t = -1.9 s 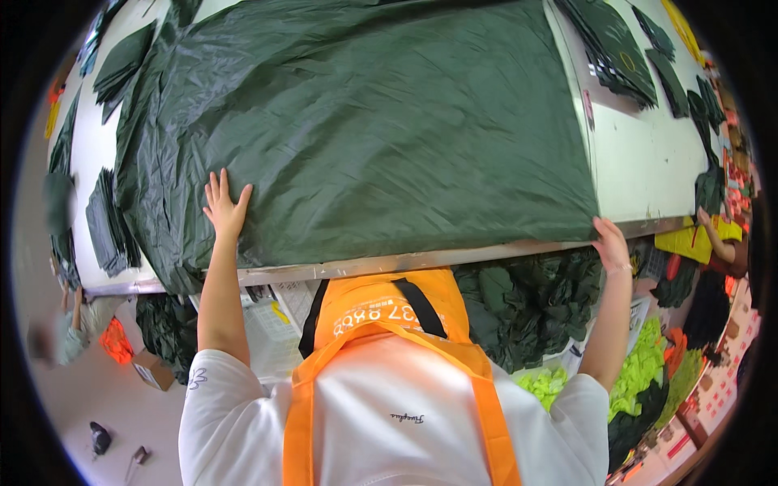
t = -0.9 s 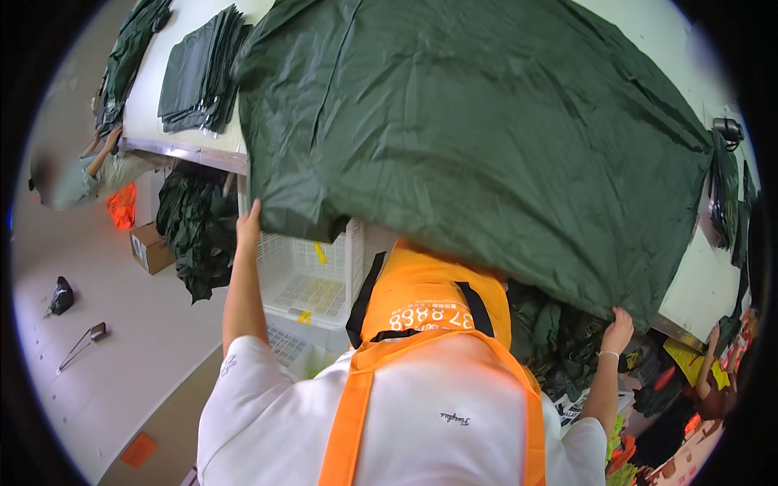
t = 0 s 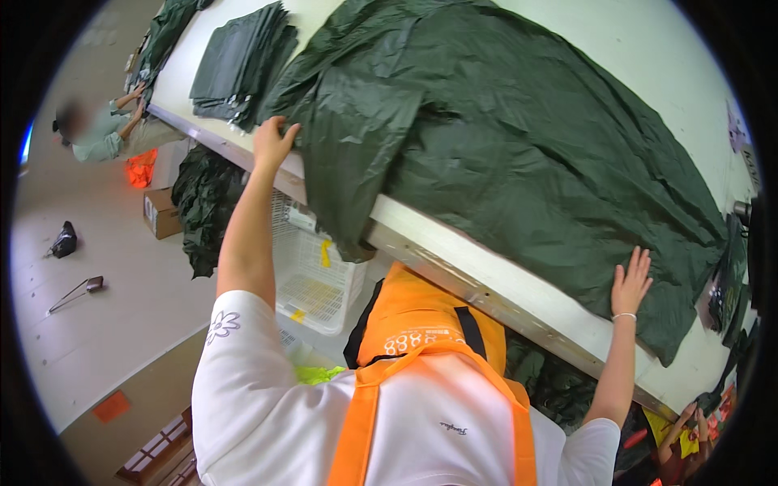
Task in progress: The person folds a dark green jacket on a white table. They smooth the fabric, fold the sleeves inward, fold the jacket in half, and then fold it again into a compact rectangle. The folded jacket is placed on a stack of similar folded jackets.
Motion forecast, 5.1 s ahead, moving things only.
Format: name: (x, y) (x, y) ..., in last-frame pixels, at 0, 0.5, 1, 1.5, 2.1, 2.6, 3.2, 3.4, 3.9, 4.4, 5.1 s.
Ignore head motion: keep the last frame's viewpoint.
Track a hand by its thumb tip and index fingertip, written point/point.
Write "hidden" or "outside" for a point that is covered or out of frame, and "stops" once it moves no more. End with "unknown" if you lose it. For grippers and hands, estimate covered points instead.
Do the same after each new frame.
dark green jacket: (498, 158) (457, 149) (469, 149) (525, 159) (547, 154) (552, 138) (515, 135) (525, 132) (553, 212) (529, 220) (475, 168)
left hand: (297, 126)/(280, 121) (293, 131)/(285, 122) (301, 115)/(286, 118) (377, 130)/(396, 99) (436, 130)/(446, 95) (442, 139)/(449, 101) outside outside (290, 126)/(285, 116) (309, 152)/(301, 134) (336, 160)/(322, 142)
right hand: (622, 267)/(638, 249) (392, 283)/(404, 263) (512, 278)/(527, 296) (611, 280)/(610, 289) (634, 244)/(645, 240) (633, 242)/(653, 235) (681, 169)/(675, 135) (687, 179)/(687, 166) (630, 331)/(646, 301) (635, 331)/(647, 309) (615, 58)/(618, 41)

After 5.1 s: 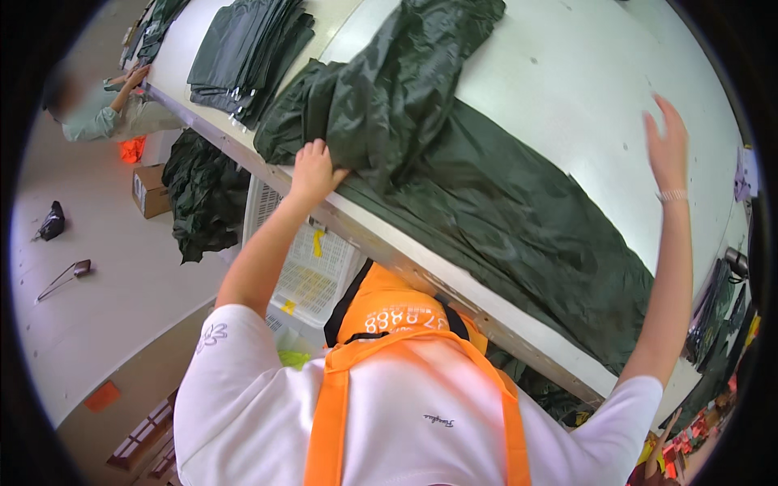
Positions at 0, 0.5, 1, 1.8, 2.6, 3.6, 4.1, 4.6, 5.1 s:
dark green jacket: (486, 194) (438, 145) (307, 91) (474, 199) (542, 232) (554, 226) (487, 214) (450, 153) (434, 162)
left hand: (345, 171)/(331, 150) (346, 181)/(349, 142) (328, 81)/(330, 54) (322, 66)/(327, 67) (434, 127)/(426, 84) (551, 246)/(572, 204) (572, 271)/(586, 235) (556, 279)/(562, 245) (518, 331)/(514, 306)
right hand: (650, 116)/(657, 99) (477, 14)/(505, 14) unknown

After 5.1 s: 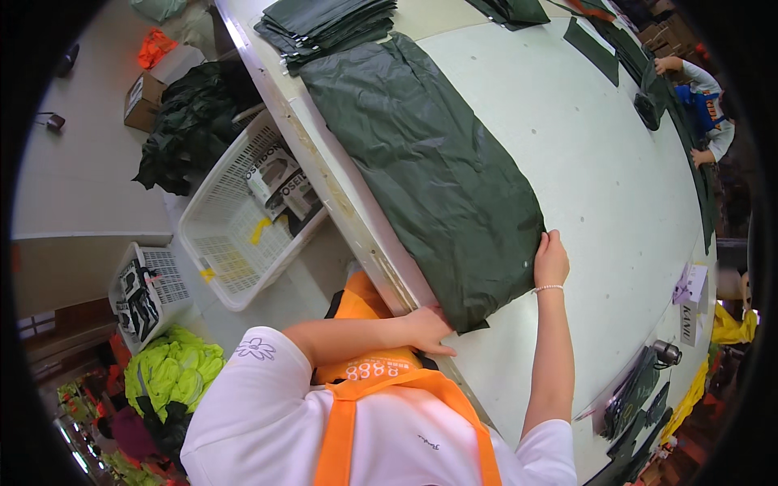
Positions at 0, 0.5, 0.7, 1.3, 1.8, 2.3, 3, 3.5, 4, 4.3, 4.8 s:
dark green jacket: (425, 176) (412, 159) (402, 138) (382, 111) (371, 114) (381, 132) (378, 122) (384, 113) (392, 126) (399, 142) (403, 148)
left hand: (448, 352)/(448, 329) (353, 103)/(349, 95) (382, 38)/(368, 43) (358, 67)/(358, 71) (307, 55)/(308, 55) (322, 127)/(315, 127) (329, 118)/(322, 115) (335, 121)/(329, 105) (329, 118)/(344, 126) (335, 135)/(338, 136) (348, 113)/(347, 90)
right hand: (545, 235)/(550, 239) (481, 200)/(503, 174) (436, 144)/(453, 131) (404, 84)/(412, 85) (396, 81)/(403, 83) (422, 80)/(432, 91) (403, 83)/(408, 84) (416, 72)/(400, 41) (418, 64)/(434, 72) (438, 71)/(442, 88) (432, 86)/(446, 104)

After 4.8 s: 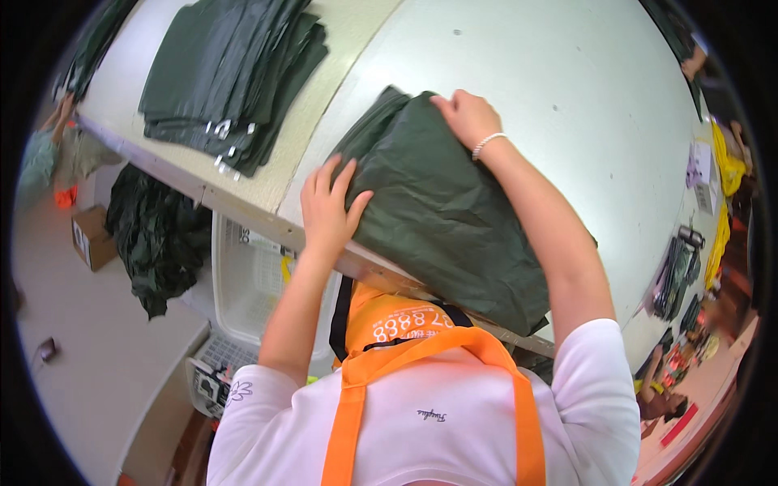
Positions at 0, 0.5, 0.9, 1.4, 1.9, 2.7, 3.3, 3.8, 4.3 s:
dark green jacket: (450, 213) (460, 224) (463, 215) (476, 221) (475, 212) (491, 223) (483, 262) stops
left hand: (364, 198)/(344, 170) (419, 182)/(416, 140) (415, 180)/(414, 139) (423, 173)/(425, 135) (517, 245)/(528, 209) (487, 225)/(522, 220) (482, 333)/(516, 298) (476, 335)/(509, 292) (413, 294)/(442, 290)
right hand: (432, 101)/(455, 113) (447, 134)/(446, 114) (532, 185)/(543, 166) (514, 262)/(537, 236) (552, 264)/(574, 252) (547, 213)/(572, 188) (525, 299)/(525, 288) (513, 309)/(510, 294) (502, 303)/(494, 292)

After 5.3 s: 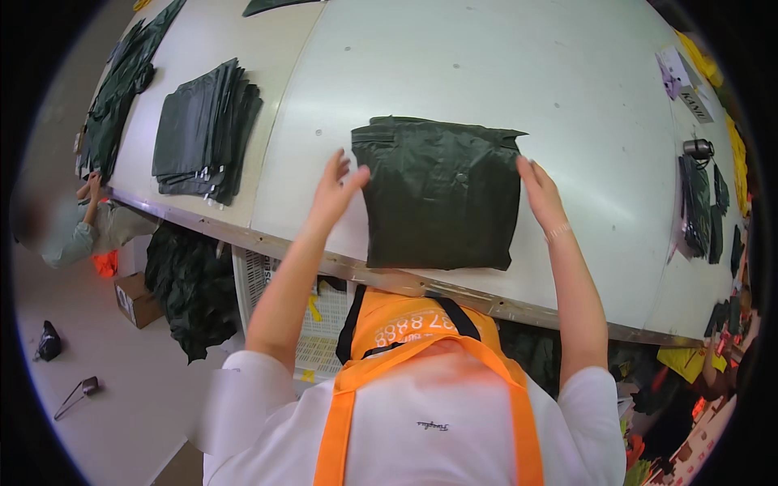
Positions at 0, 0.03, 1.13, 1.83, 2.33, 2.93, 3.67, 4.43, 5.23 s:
dark green jacket: (440, 194) (438, 195) (439, 186) (451, 196) (448, 194) (434, 236) (421, 197) (396, 167) (542, 263)
dark green storage pouch: (192, 125) (192, 125) (192, 125) (192, 125) (192, 125) (192, 125) (192, 125) (195, 128) (438, 181)
left hand: (366, 170)/(343, 152) (371, 160)/(350, 144) (384, 111)/(388, 125) (374, 258)/(389, 251) (426, 177)/(428, 145) (398, 261)/(377, 252) (400, 232)/(382, 216) (229, 128)/(202, 122) (433, 223)/(436, 211)
right hand: (519, 162)/(532, 162) (511, 153)/(523, 158) (488, 123)/(483, 142) (505, 261)/(507, 261) (469, 176)/(488, 144) (468, 242)/(509, 208) (421, 224)/(443, 173) (409, 218)/(402, 165) (525, 291)/(545, 268)

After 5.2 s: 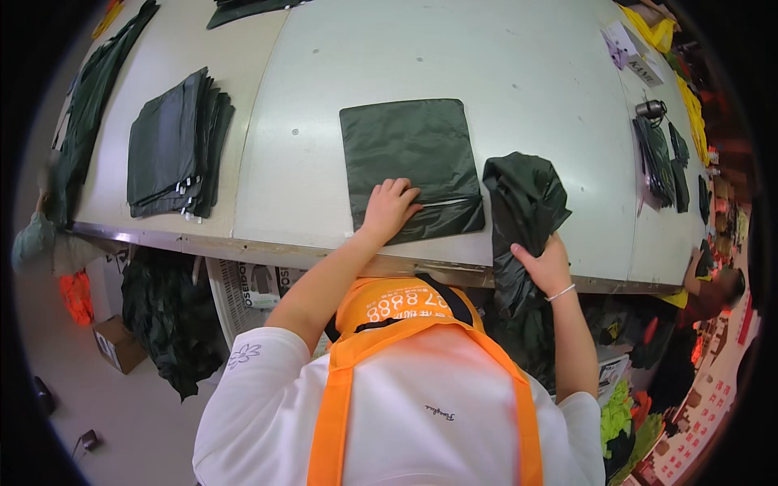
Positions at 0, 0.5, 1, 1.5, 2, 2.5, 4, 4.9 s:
dark green jacket: (525, 219) (426, 244) (446, 186) (472, 202) (453, 236) (476, 223) (444, 198) (440, 204)
dark green storage pouch: (411, 164) (420, 143) (428, 105) (415, 134) (459, 124) (508, 133) (480, 138) (480, 144)
left hand: (414, 202)/(415, 190) (433, 166)/(431, 164) (398, 181)/(392, 187) (445, 232)/(428, 227) (479, 213)/(490, 201) (453, 212)/(475, 183) (459, 220)/(460, 211) (452, 214)/(456, 209)
right hand: (515, 247)/(528, 224) (456, 290)/(446, 246) (450, 205)/(461, 185) (456, 208)/(463, 185) (448, 195)/(454, 186) (501, 167)/(506, 154) (464, 148)/(470, 129) (453, 140)/(466, 124)

